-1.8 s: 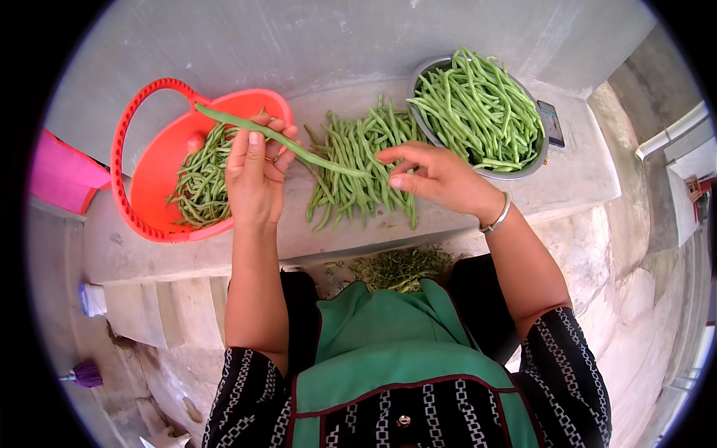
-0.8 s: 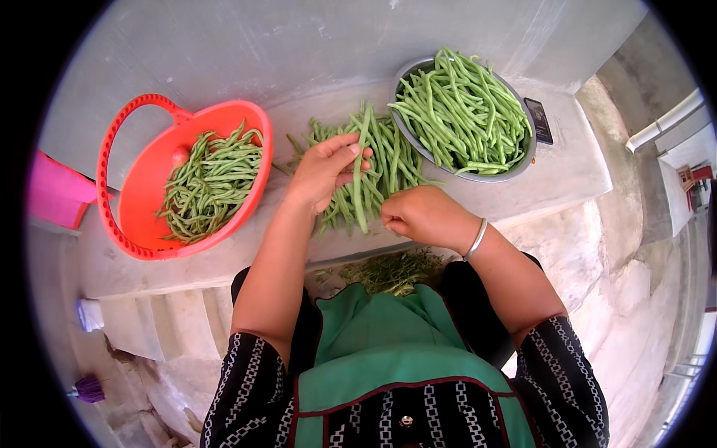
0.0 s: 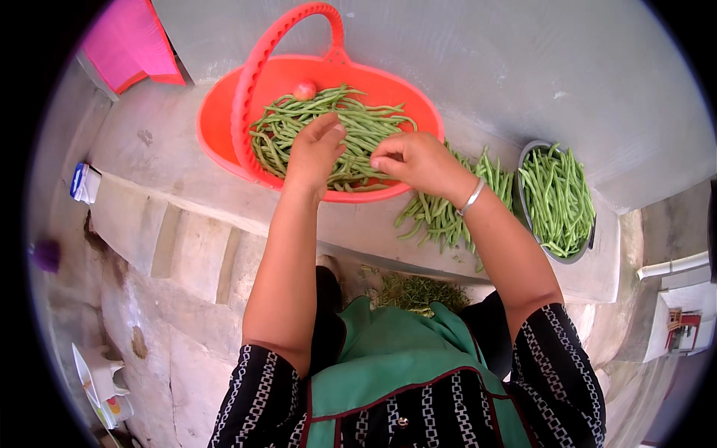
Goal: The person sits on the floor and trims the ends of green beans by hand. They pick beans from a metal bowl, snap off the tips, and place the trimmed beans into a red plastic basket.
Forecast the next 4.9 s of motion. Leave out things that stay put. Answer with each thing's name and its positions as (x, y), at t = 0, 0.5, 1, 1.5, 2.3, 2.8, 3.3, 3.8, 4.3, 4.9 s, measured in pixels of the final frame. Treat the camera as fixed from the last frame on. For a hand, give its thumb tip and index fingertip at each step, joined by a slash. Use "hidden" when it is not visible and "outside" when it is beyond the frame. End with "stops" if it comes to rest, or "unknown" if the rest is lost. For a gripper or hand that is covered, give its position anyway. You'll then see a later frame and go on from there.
handful of green beans: hidden hidden (330, 91) (404, 97) (497, 263) (501, 230) (488, 253) (469, 186) (412, 139) (473, 196)
green bean: hidden hidden hidden hidden hidden (524, 253) (501, 250) (499, 233) (472, 186) (549, 198)
left hand: (340, 125)/(336, 117) (308, 109)/(308, 109) (316, 108)/(319, 105) (395, 115)/(406, 118) (511, 268)/(510, 267) (515, 258)/(516, 242) (496, 259)/(502, 244) (498, 206)/(492, 192) (449, 132)/(442, 127) (499, 208)/(493, 204)
right hand: (378, 165)/(381, 165) (326, 101)/(332, 91) (349, 97)/(357, 93) (435, 121)/(442, 118) (547, 233)/(543, 225) (535, 250)/(534, 242) (525, 256)/(522, 246) (536, 261)/(528, 255) (489, 252)/(487, 240) (594, 219)/(588, 215)

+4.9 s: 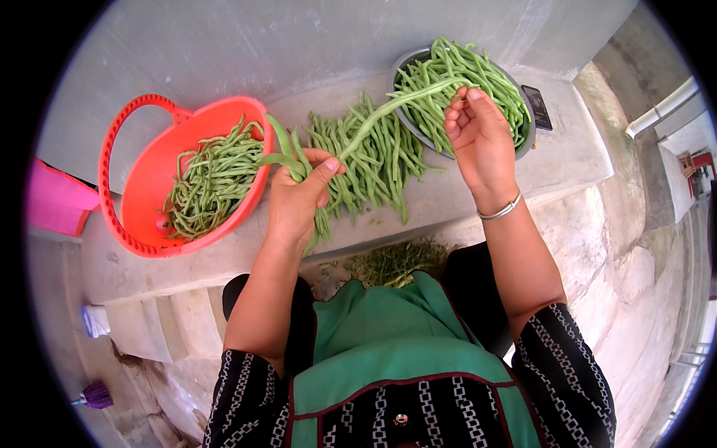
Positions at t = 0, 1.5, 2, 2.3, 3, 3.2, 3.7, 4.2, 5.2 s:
handful of green beans: (296, 168) (347, 198) (349, 203) (348, 197) (292, 171) (294, 171) (314, 180) (329, 185) hidden
left hand: (333, 160)/(330, 159) (368, 181)/(382, 184) (374, 193)/(390, 199) (371, 188)/(385, 197) (272, 133)/(291, 130) (275, 133)/(293, 131) (314, 143)/(327, 156) (340, 153)/(352, 160) (366, 185)/(361, 175)
right hand: (476, 93)/(463, 93) (372, 163)/(367, 170) (388, 159)/(388, 150) (388, 154)/(383, 156) (360, 199)/(361, 186) (356, 201)/(360, 192) (355, 265)/(355, 257) (358, 207)/(368, 201) (381, 158)/(371, 150)

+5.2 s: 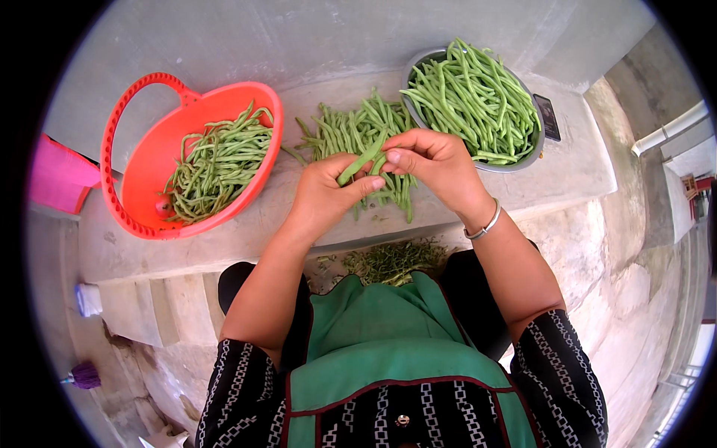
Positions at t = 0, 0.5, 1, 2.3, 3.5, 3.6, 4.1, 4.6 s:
green bean: (364, 157) (370, 170) (318, 138) (382, 144) (385, 125) (388, 121) hidden hidden
green bean: hidden (275, 179) (251, 130) (288, 153) (314, 166) (320, 169) (363, 163) (358, 179)
left hand: (376, 180)/(371, 170) (370, 184)/(365, 168) (290, 131)/(290, 126) (347, 172)/(342, 158) (319, 133)/(337, 142) (319, 134)/(338, 144) (353, 167)/(362, 178) (354, 154)/(375, 164)
right hand: (394, 153)/(385, 145) (396, 155)/(386, 154) (408, 176)/(402, 167) (442, 103)/(436, 104) (394, 159)/(396, 143) (396, 150)/(399, 133) (400, 149)/(387, 137) (391, 141)/(377, 142)

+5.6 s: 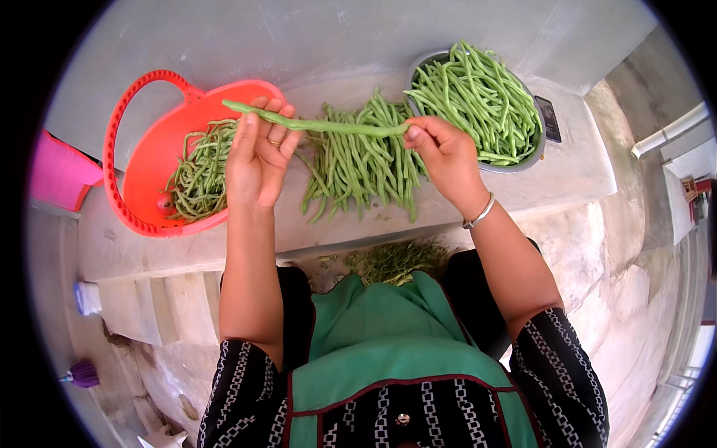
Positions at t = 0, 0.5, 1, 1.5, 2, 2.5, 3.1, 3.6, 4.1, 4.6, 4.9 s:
green bean: (316, 125) (334, 148) (394, 149) hidden hidden hidden hidden hidden hidden hidden hidden
green bean: hidden hidden hidden hidden hidden (198, 109) (324, 145) (358, 167) (353, 172) (293, 141) (305, 131)
green bean: hidden hidden hidden hidden hidden (193, 105) (305, 183) (313, 160) (320, 180) (222, 171) (228, 173)
left hand: (254, 116)/(267, 100) (319, 150)/(311, 133) (383, 181)/(392, 168) (316, 149)/(314, 138) (247, 131)/(247, 121) (195, 100)/(197, 94) (310, 160)/(323, 154) (348, 176)/(346, 164) (360, 192)/(353, 180) (232, 140)/(242, 134) (231, 138)/(241, 133)
right hand: (411, 132)/(406, 127) (421, 127)/(412, 136) (398, 139)/(385, 145) (347, 146)/(342, 136) (252, 134)/(248, 125) (251, 134)/(246, 131) (357, 132)/(353, 113) (385, 153)/(383, 147) (365, 154)/(361, 153) (406, 137)/(407, 125) (405, 141)/(404, 130)

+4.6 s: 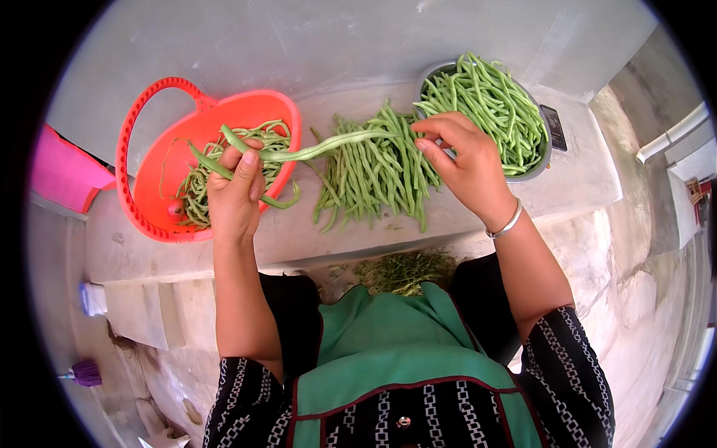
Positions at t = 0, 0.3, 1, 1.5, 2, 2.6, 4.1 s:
green bean: (308, 151) (320, 142) (336, 199) (393, 133) hidden hidden hidden
green bean: (237, 179) (244, 181) (293, 173) (325, 182) (335, 220) (346, 212) (369, 154)
left hand: (248, 149)/(258, 144) (247, 147)/(256, 143) (328, 182)/(324, 184) (339, 147)/(352, 148) (369, 184)/(373, 178) (364, 178)/(361, 171) (348, 170)/(341, 143)
right hand: (417, 149)/(418, 138) (416, 152)/(414, 142) (385, 210)/(391, 202) (404, 159)/(409, 152) (389, 173)/(386, 164) (380, 172)/(379, 165) (391, 165)/(394, 151)

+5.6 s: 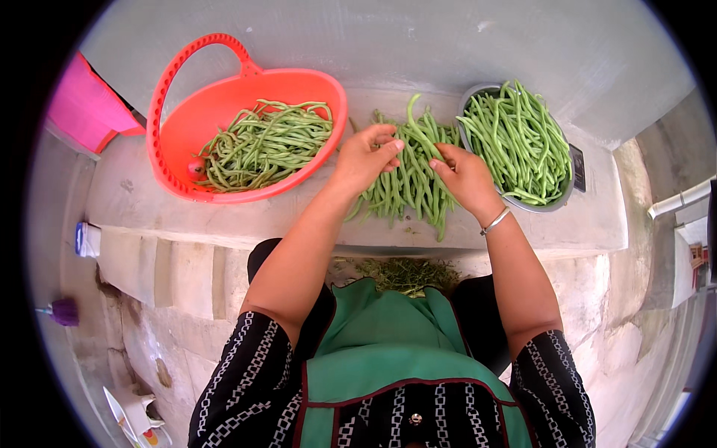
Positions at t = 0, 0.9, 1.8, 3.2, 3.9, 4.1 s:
small bunch of green beans: hidden hidden (336, 117) (345, 139) (382, 173) (395, 188)
left hand: (398, 142)/(396, 132) (280, 121)/(285, 111) (326, 91)/(337, 100) (352, 116)/(358, 119) (400, 165)/(413, 164) (414, 185)/(424, 184)
right hand: (434, 165)/(437, 152) (316, 121)/(317, 123) (384, 144)/(374, 158) (452, 167)/(461, 162) (438, 201)/(431, 186) (461, 146)/(447, 148)

